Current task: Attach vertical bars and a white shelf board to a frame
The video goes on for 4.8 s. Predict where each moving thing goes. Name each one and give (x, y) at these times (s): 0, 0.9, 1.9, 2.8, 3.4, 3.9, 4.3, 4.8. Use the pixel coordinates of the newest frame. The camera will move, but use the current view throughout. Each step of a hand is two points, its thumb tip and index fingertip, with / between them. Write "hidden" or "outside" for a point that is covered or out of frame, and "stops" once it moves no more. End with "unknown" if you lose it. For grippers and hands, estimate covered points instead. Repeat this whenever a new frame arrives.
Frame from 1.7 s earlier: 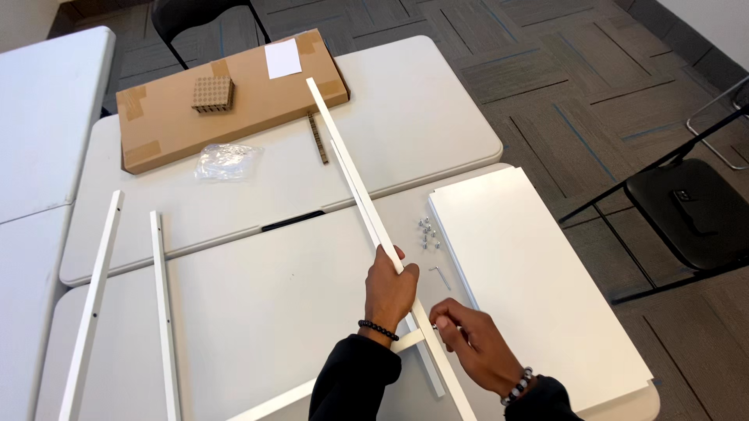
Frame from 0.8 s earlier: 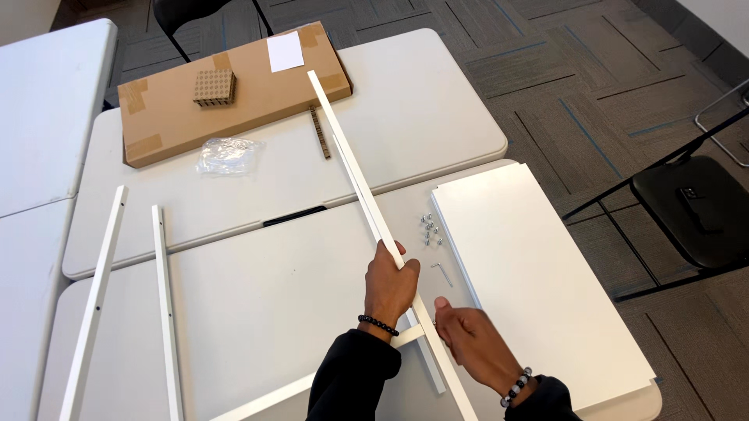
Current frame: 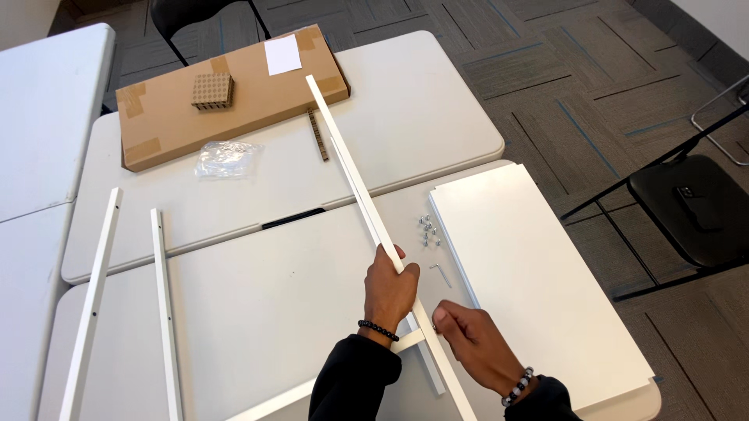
white shelf frame with four bars: (310, 380) (308, 383) (310, 385) (309, 379) (307, 380) (260, 393) (253, 396) (259, 390)
left hand: (408, 269)/(405, 260) (408, 270)/(404, 260) (410, 270)/(404, 261) (406, 266)/(394, 257) (405, 254)/(395, 256) (342, 361)/(340, 346) (322, 348)/(336, 339) (302, 362)/(295, 346)
right hand: (437, 309)/(451, 340) (440, 325)/(438, 334) (436, 319)/(443, 342) (420, 326)/(440, 340) (423, 338)/(419, 317) (417, 322)/(419, 298) (409, 312)/(415, 291) (411, 309)/(412, 302)

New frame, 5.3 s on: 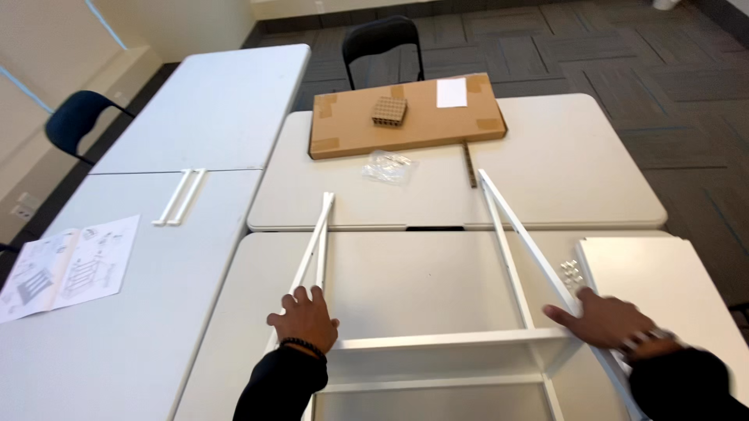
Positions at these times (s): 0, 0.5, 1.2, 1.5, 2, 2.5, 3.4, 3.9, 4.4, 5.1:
white shelf frame with four bars: (433, 354) (439, 361) (434, 363) (425, 379) (424, 375) (425, 374) (415, 348) (409, 319) (407, 332) (413, 313)
left hand: (335, 323)/(312, 301) (315, 319)/(287, 301) (293, 330)/(280, 329) (288, 352)/(278, 354) (278, 357)/(280, 360) (296, 353)/(289, 341) (276, 321)/(278, 327) (282, 321)/(281, 330) (275, 361)/(272, 347) (292, 361)/(287, 348)
right hand: (544, 309)/(579, 305) (528, 325)/(566, 306) (559, 336)/(568, 316) (562, 334)/(576, 342) (572, 340)/(575, 345) (570, 331)/(571, 337) (567, 324)/(563, 324) (553, 323)/(548, 320) (559, 363)/(554, 353) (545, 355)/(543, 353)

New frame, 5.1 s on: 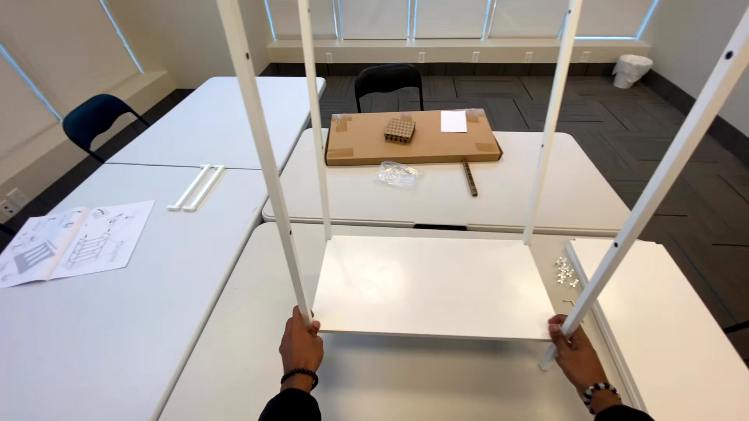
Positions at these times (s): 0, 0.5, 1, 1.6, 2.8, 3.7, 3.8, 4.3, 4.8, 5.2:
white shelf frame with four bars: (431, 285) (435, 293) (431, 290) (433, 290) (495, 279) (517, 250) (516, 252) (501, 263) (502, 267) (511, 270)
small metal Allen key: (569, 303) (569, 303) (569, 303) (569, 303) (569, 303) (569, 303) (576, 326) (645, 317) (639, 332) (656, 335)
left hand: (312, 326)/(307, 315) (311, 335)/(312, 326) (306, 336)/(312, 327) (327, 329)/(302, 331) (617, 299)/(640, 287) (606, 286)/(629, 274) (607, 286)/(629, 274) (615, 296)/(632, 288) (611, 300)/(634, 292) (616, 305)/(635, 302)
right hand: (552, 326)/(549, 328) (560, 337)/(554, 338) (556, 336)/(552, 337) (564, 332)/(577, 302) (625, 324)/(615, 325) (558, 317)/(549, 314) (556, 322)/(551, 320) (582, 325)/(572, 321) (574, 338)/(569, 335) (580, 338)/(575, 335)

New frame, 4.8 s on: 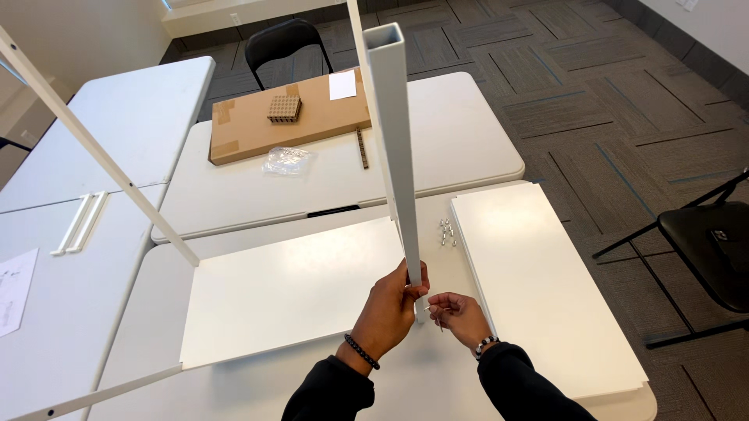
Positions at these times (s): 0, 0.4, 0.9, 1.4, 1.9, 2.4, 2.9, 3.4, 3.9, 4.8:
small metal Allen key: (438, 316) (443, 320) (442, 322) (432, 319) (427, 321) (424, 309) (421, 303) (419, 310) (424, 302) (422, 299)
right hand: (431, 308)/(428, 305) (430, 310)/(429, 307) (428, 312)/(427, 308) (428, 308)/(423, 307) (430, 317)/(420, 305) (418, 299)/(422, 285) (442, 290)/(418, 293) (464, 282)/(428, 283) (427, 299)/(428, 299) (420, 289)/(417, 299)

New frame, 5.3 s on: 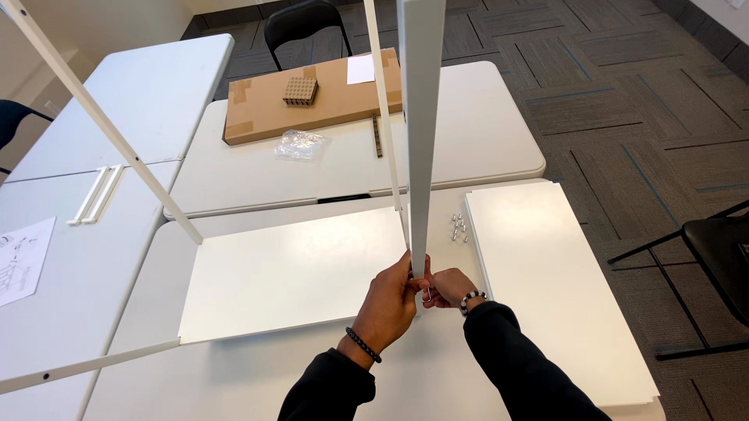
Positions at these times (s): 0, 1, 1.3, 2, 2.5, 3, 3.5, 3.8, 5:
white shelf frame with four bars: (296, 272) (293, 274) (296, 271) (295, 270) (298, 276) (301, 274) (303, 268) (303, 268) (307, 262)
small metal Allen key: (426, 295) hidden hidden (427, 296) (427, 287) (426, 288) (449, 291) (443, 269) (417, 231)
left hand: (408, 287)/(428, 275) (409, 260)/(429, 279) (412, 256)/(429, 279) (409, 262)/(426, 280) (410, 264)/(427, 280) (414, 266)/(426, 277) (394, 228)/(424, 250) (399, 199)/(387, 184) (389, 184)/(388, 172)
right hand: (428, 283)/(425, 290) (428, 292)/(430, 296) (422, 294)/(426, 293) (427, 283)/(426, 293) (430, 288)/(425, 296) (428, 284)/(421, 290) (449, 287)/(448, 282) (444, 272)/(437, 273) (417, 230)/(414, 230)

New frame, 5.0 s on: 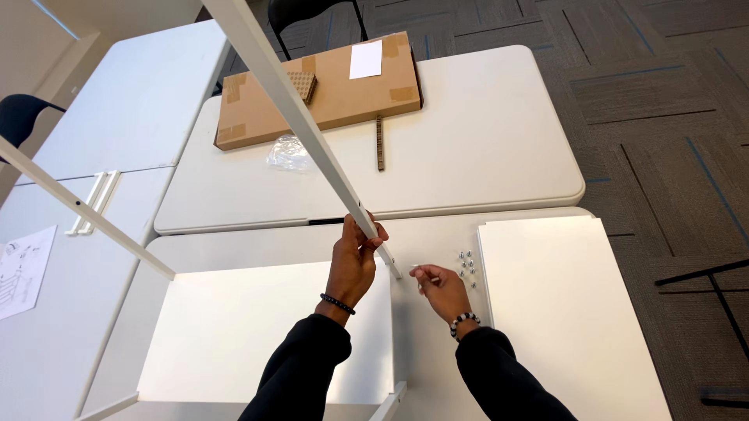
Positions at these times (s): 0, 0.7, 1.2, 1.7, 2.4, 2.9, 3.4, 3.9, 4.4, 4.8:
small metal Allen key: (417, 276) (402, 264) (402, 265) (402, 265) (400, 273) (399, 252) (399, 273) (394, 248) (394, 250) (395, 260)
left hand: (375, 236)/(372, 223) (378, 240)/(374, 230) (379, 239)/(375, 228) (381, 240)/(380, 228) (378, 239)/(376, 227) (381, 241)/(380, 229) (369, 251)/(378, 233) (374, 241)/(371, 229) stops
right hand: (416, 276)/(413, 274) (407, 270)/(402, 269) (405, 270)/(401, 269) (404, 272)/(402, 268) (396, 267)/(396, 269) (398, 249)/(399, 245) (417, 264)/(408, 282) (409, 228)/(386, 249) (389, 243)/(392, 258) (394, 242)/(389, 261)

